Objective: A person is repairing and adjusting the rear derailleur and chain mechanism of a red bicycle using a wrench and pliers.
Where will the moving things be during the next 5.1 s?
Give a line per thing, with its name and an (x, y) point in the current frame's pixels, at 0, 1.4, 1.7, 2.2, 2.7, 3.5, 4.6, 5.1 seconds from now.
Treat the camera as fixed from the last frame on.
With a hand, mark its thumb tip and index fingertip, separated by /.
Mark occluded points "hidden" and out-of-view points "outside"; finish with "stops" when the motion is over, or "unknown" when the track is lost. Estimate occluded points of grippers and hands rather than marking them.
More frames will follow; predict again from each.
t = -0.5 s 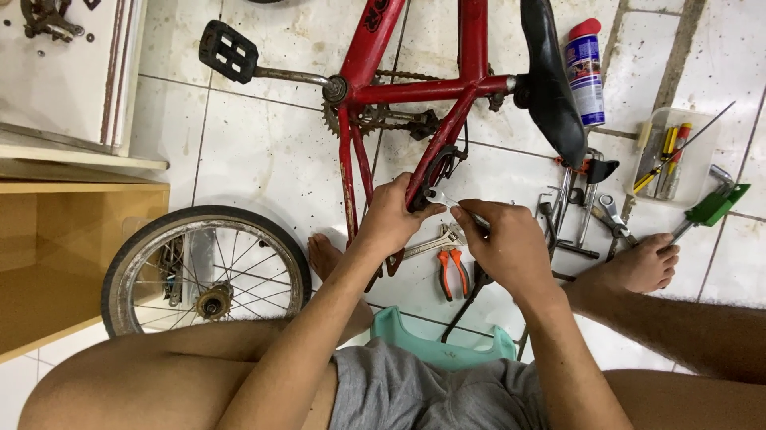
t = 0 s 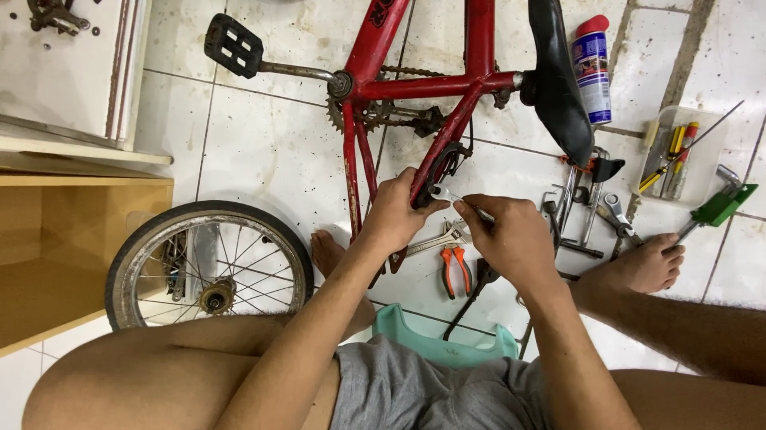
small silver open-end wrench: (468, 205) (457, 185) (456, 188) (456, 193) (458, 196) (464, 198) (460, 205) (507, 188)
right hand: (466, 210)/(461, 206) (450, 187)/(458, 191) (452, 188)/(459, 194) (447, 192)/(458, 202) (452, 193)/(461, 205) (452, 194)/(460, 209) (450, 201)/(453, 216) (490, 179)/(500, 193)

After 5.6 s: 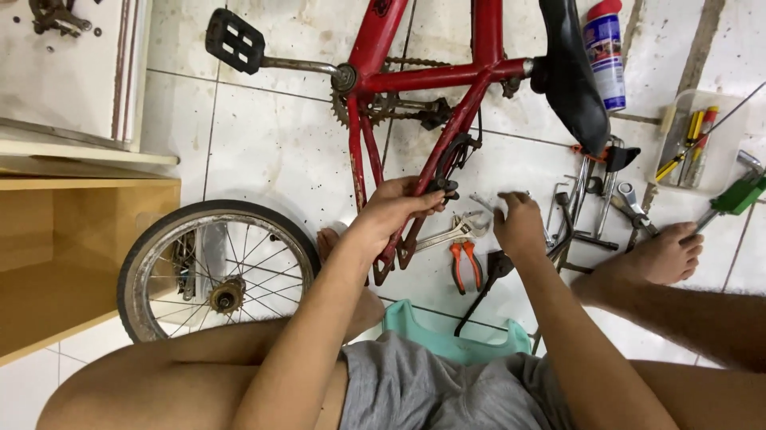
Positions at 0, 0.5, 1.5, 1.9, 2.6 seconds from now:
small silver open-end wrench: (527, 201) (534, 208) (549, 222) stops
left hand: (444, 196)/(438, 191) (440, 200)/(439, 185) (447, 199)/(443, 183) (422, 217)/(413, 169) (437, 196)/(454, 177)
right hand: (499, 209)/(500, 194) (440, 190)/(434, 185) (451, 201)/(453, 194) (479, 197)/(474, 174) (474, 207)/(462, 189)

